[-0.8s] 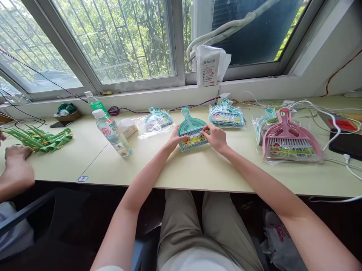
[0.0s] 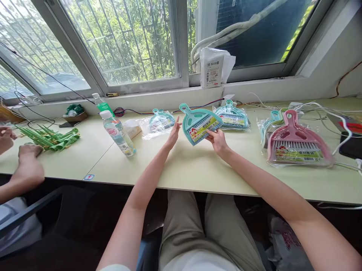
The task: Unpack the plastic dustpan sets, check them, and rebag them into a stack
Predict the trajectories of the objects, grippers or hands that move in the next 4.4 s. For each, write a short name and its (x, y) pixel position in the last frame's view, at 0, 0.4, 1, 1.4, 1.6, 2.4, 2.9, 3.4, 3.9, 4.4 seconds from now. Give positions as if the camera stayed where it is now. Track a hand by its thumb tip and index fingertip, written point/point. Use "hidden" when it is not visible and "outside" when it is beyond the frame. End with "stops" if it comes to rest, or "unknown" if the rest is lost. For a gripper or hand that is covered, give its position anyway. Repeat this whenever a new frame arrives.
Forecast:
teal dustpan and brush set: (200, 124) (197, 128) (192, 139) (193, 138) (193, 135) (197, 123) (204, 118) (200, 120) (200, 118) (194, 132)
colorful paper label: (204, 128) (202, 131) (198, 140) (198, 139) (198, 137) (203, 127) (208, 124) (207, 125) (210, 123) (198, 136)
clear plastic bag: (154, 130) (156, 131) (162, 128) (163, 124) (177, 117) (191, 108) (204, 106) (200, 106) (203, 107) (192, 123)
left hand: (182, 124)/(181, 118) (171, 131)/(171, 133) (170, 136)/(169, 128) (168, 130)/(170, 124) (178, 127)/(179, 122) (179, 121)/(170, 114) (194, 129)/(201, 127) (190, 127)/(199, 128) (197, 133)/(202, 130) (194, 134)/(195, 128)
right hand: (206, 130)/(209, 128) (204, 132)/(207, 129) (200, 139)/(201, 135) (202, 138)/(202, 134) (201, 136)/(201, 132) (206, 128)/(208, 125) (210, 126)/(213, 125) (208, 125)/(211, 124) (208, 125)/(211, 123) (197, 135)/(201, 132)

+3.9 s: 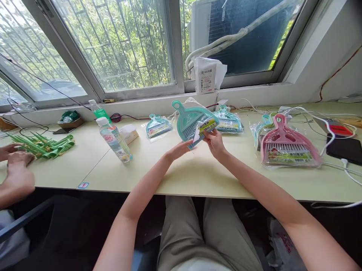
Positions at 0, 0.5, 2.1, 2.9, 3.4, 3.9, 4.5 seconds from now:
teal dustpan and brush set: (195, 123) (189, 137) (196, 128) (183, 130) (191, 136) (197, 130) (199, 120)
colorful paper label: (205, 128) (193, 141) (201, 135) (188, 133) (192, 139) (200, 137) (200, 128)
clear plastic bag: (196, 114) (187, 129) (198, 126) (185, 128) (191, 135) (198, 130) (199, 120)
left hand: (192, 138)/(197, 135) (190, 139)/(190, 134) (192, 135)/(184, 128) (177, 137)/(177, 132) (180, 137)/(183, 136) (190, 140)/(187, 129) (179, 129)/(180, 129)
right hand: (203, 131)/(206, 129) (193, 140)/(196, 137) (202, 134)/(205, 132) (206, 137)/(198, 130) (201, 136)/(200, 139) (206, 132)/(209, 127) (209, 125)/(218, 121)

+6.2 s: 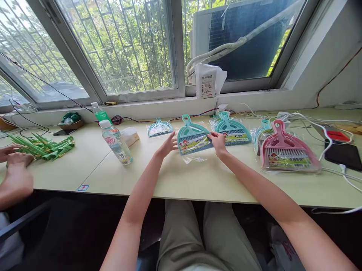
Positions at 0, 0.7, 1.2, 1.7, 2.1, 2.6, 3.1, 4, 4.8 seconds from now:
teal dustpan: (193, 137) (188, 132) (191, 134) (190, 137) (188, 135) (186, 133) (179, 132) (177, 146) (193, 155)
teal hand brush: (193, 139) (190, 134) (191, 136) (190, 139) (188, 138) (187, 136) (205, 142) (197, 151) (193, 156)
colorful paper label: (195, 143) (191, 138) (194, 140) (195, 141) (196, 143) (200, 154) stops
clear plastic bag: (193, 142) (189, 131) (191, 138) (148, 135) stops
right hand: (206, 134)/(206, 133) (195, 138)/(195, 141) (197, 141)/(197, 143) (197, 140)/(197, 142) (196, 142)/(197, 142) (195, 138)/(193, 132) (204, 126)/(201, 136) (197, 139)/(199, 139) (193, 145)/(191, 143)

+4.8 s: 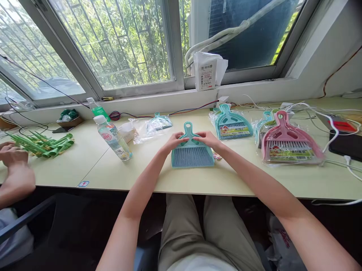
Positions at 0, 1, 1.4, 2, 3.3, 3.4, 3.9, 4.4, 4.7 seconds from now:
teal dustpan: (192, 149) (179, 130) (182, 130) (187, 130) (190, 137) (189, 138) (191, 136) (193, 130) (191, 132)
teal hand brush: (192, 151) (180, 132) (183, 132) (188, 130) (190, 136) (189, 137) (191, 135) (193, 130) (192, 131)
colorful paper label: (217, 157) (210, 158) (193, 138) (192, 135) (194, 139) (194, 139) (195, 137) (196, 133) (196, 134)
clear plastic bag: (147, 130) (147, 130) (147, 130) (147, 130) (163, 128) (164, 125) (176, 126) (184, 119) (187, 120)
left hand: (191, 139)/(186, 140) (174, 129)/(171, 126) unknown
right hand: (191, 139)/(190, 137) (200, 149)/(196, 147) (201, 128)/(203, 130) (196, 132)/(195, 133) (199, 137)/(198, 135) (198, 137)/(197, 135) (199, 137)/(198, 134) (201, 134)/(201, 132) (197, 134)/(198, 132)

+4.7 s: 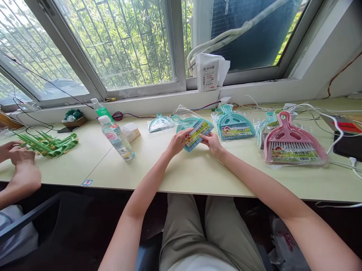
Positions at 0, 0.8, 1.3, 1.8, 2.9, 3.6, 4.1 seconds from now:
teal dustpan: (193, 132) (198, 124) (193, 129) (189, 133) (193, 126) (192, 126) (198, 121)
teal hand brush: (194, 131) (198, 125) (193, 129) (190, 133) (194, 127) (192, 126) (199, 123)
colorful paper label: (198, 134) (202, 129) (196, 133) (195, 136) (196, 132) (195, 132) (202, 128)
clear plastic bag: (189, 120) (197, 116) (190, 122) (186, 125) (193, 123) (192, 123) (199, 120)
left hand: (185, 137)/(193, 129) (189, 130)/(190, 127) (188, 135)/(192, 126) (191, 137)/(196, 129) (181, 126)/(185, 126) (178, 125)/(182, 123) (202, 140)/(205, 132)
right hand: (199, 134)/(200, 133) (202, 130)/(205, 130) (196, 135)/(199, 134) (192, 138)/(195, 136) (199, 132)/(201, 131) (198, 132)/(200, 130) (203, 127)/(206, 127)

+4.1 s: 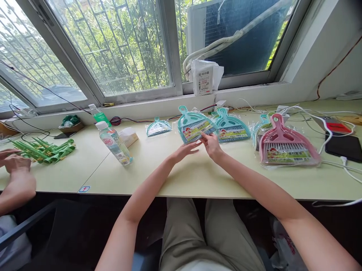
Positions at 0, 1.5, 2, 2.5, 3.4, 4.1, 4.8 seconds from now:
teal dustpan: (195, 125) (192, 124) (178, 137) (182, 133) (185, 129) (184, 130) (187, 130)
teal hand brush: (195, 126) (193, 126) (178, 138) (183, 134) (186, 129) (184, 131) (188, 132)
colorful paper label: (199, 131) (197, 132) (185, 141) (186, 139) (187, 135) (186, 136) (190, 136)
clear plastic bag: (195, 124) (194, 123) (178, 136) (183, 132) (185, 130) (184, 132) (188, 132)
left hand: (199, 143)/(202, 136) (189, 136)/(187, 131) (170, 129)/(182, 127) unknown
right hand: (200, 131)/(203, 130) (199, 133)/(202, 128) (189, 140)/(189, 138) (191, 139)/(191, 136) (195, 140)/(195, 141) (200, 133)/(196, 133) (201, 134)/(201, 125)

